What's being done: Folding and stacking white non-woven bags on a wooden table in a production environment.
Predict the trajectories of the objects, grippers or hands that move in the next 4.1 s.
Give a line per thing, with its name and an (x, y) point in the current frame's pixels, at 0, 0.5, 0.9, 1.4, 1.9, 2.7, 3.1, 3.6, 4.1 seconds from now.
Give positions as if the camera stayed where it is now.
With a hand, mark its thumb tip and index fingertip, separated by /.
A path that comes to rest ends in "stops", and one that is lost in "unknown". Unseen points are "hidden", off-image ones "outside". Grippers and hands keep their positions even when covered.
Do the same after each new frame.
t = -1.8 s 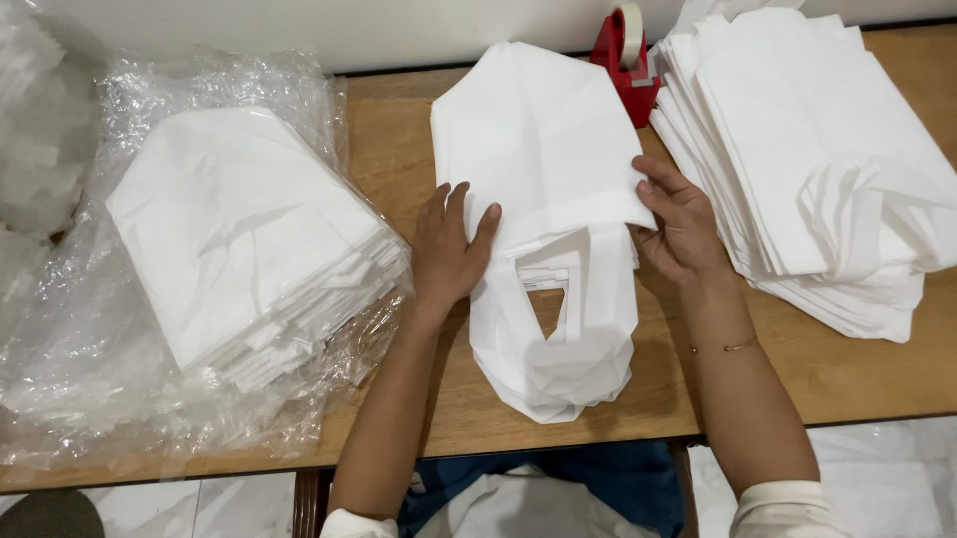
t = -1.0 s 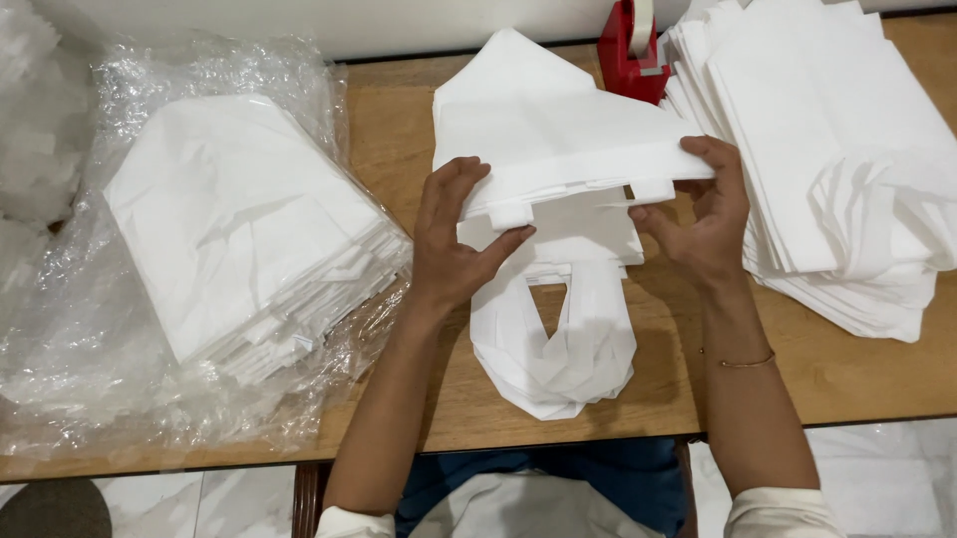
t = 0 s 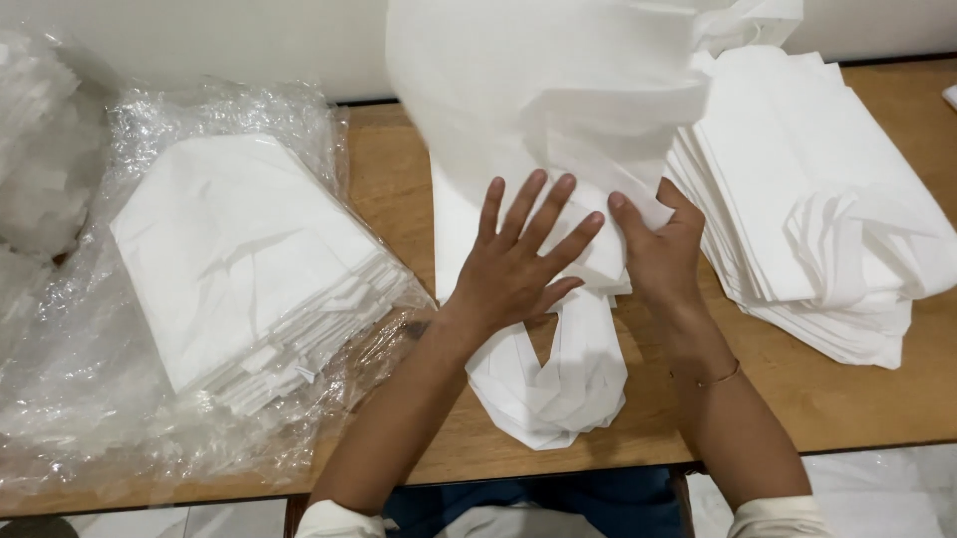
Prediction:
white non-woven bag: (550, 112) (522, 215) (524, 199) (497, 201) (550, 221) (550, 215) (501, 218) (454, 300) (451, 402)
clear plastic pack of folded white bags: (262, 272) (262, 272) (262, 272) (262, 272) (262, 272) (262, 272) (262, 272) (262, 272) (245, 287)
left hand: (587, 266)/(597, 213) (545, 292)/(585, 265) (572, 259)/(574, 194) (568, 251)/(566, 216) (509, 204)/(499, 199) (468, 212)/(513, 209) (442, 206)/(430, 200) (318, 386)/(301, 346) (216, 240)/(211, 260)
right hand: (605, 196)/(608, 174) (671, 190)/(650, 187) (636, 202)/(632, 172) (572, 257)/(575, 226) (674, 224)/(691, 210) (615, 220)/(619, 208) (583, 222)/(583, 223) (520, 297)/(511, 263) (564, 424)/(529, 378)

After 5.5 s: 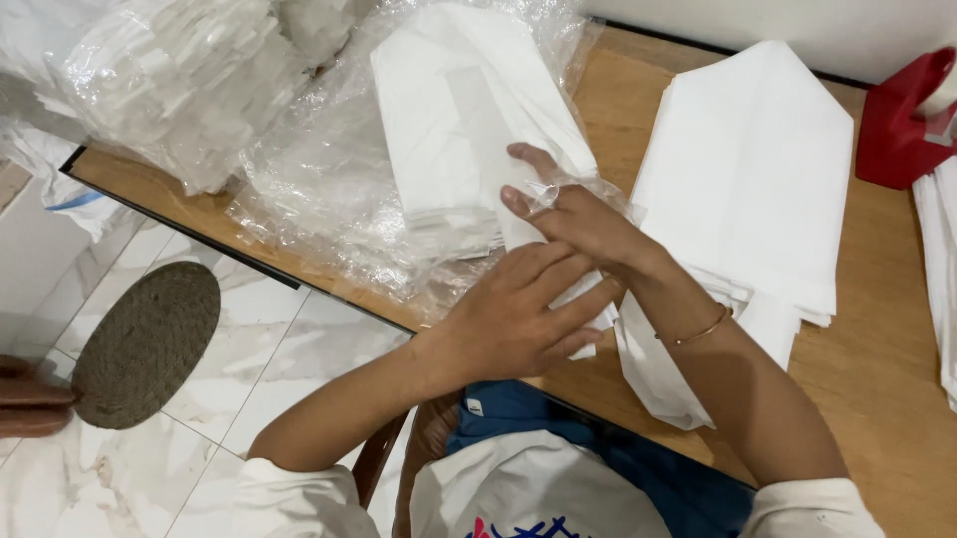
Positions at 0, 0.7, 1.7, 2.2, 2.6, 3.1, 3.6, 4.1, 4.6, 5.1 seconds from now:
white non-woven bag: (501, 172) (499, 187) (475, 118) (468, 105) hidden hidden hidden hidden hidden hidden
clear plastic pack of folded white bags: (467, 142) (482, 141) (479, 142) (476, 135) (476, 134) (485, 121) (813, 165) (785, 183) (783, 184) (798, 194)
pile of empty clear plastic bags: (351, 179) (351, 179) (351, 179) (351, 179) (351, 179) (351, 179) (351, 179) (351, 179) (424, 142) (438, 146)
left hand: (596, 313)/(612, 277) (509, 375)/(526, 294) (469, 241)/(479, 221) (435, 266)/(452, 234) (405, 132)/(372, 136) (428, 130)/(387, 83) (718, 121)/(701, 63) (645, 171)/(645, 153) (484, 236)/(510, 183) (646, 301)/(712, 268)
right hand: (504, 191)/(508, 147) (591, 204)/(585, 170) (529, 219)/(521, 171) (518, 299)/(499, 248) (577, 135)/(579, 141) (582, 124)/(592, 86) (943, 216)/(956, 169) (875, 248)/(902, 191) (913, 234)/(917, 202) (888, 302)/outside

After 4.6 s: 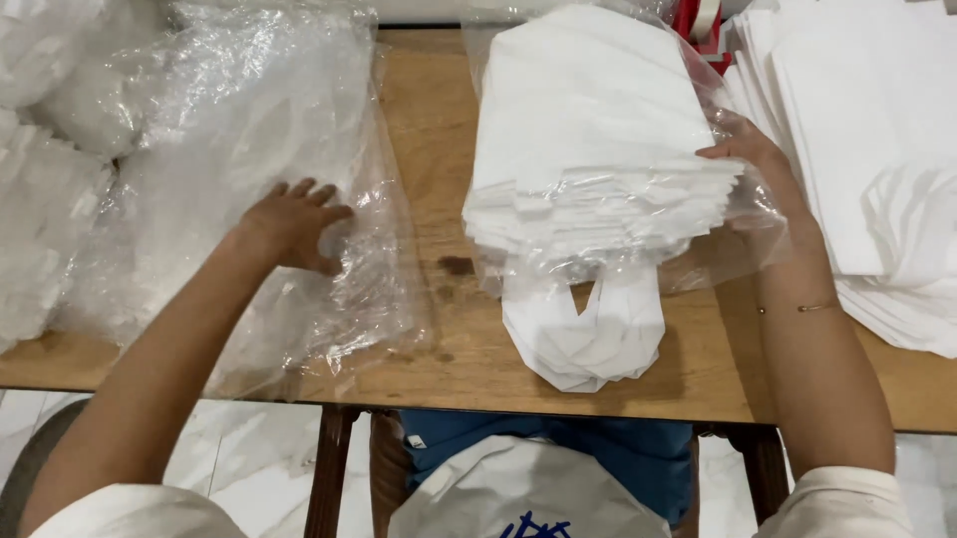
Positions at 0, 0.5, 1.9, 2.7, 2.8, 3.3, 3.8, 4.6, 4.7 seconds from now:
clear plastic pack of folded white bags: (595, 138) (587, 151) (585, 155) (586, 150) (587, 145) (591, 138) (582, 137) (589, 112) (588, 111)
left hand: (348, 276)/(359, 214) (510, 289)/(545, 241) (501, 289)/(489, 280) (499, 220)/(491, 226) (502, 220)/(498, 211) (605, 235)/(584, 227) (599, 210)/(577, 215) (594, 207)/(567, 214) (594, 207)/(567, 214)
right hand: (708, 149)/(705, 119) (693, 222)/(739, 150) (683, 284)/(678, 278) (602, 236)/(618, 240) (603, 225)/(620, 235) (620, 231)/(642, 220) (672, 191)/(683, 207) (714, 36)/(713, 48) (717, 29)/(708, 46)

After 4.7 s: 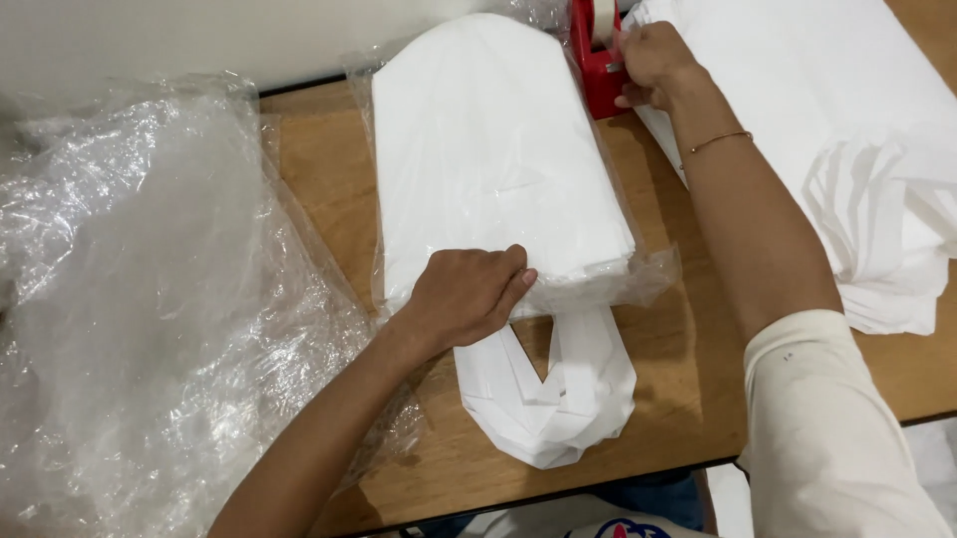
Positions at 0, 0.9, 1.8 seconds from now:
clear plastic pack of folded white bags: (498, 170) (497, 169) (489, 190)
strip of clear tape: hidden (623, 84) (603, 261)
right hand: (620, 36)/(614, 53) (628, 95)/(622, 108) (598, 313)/(608, 253)

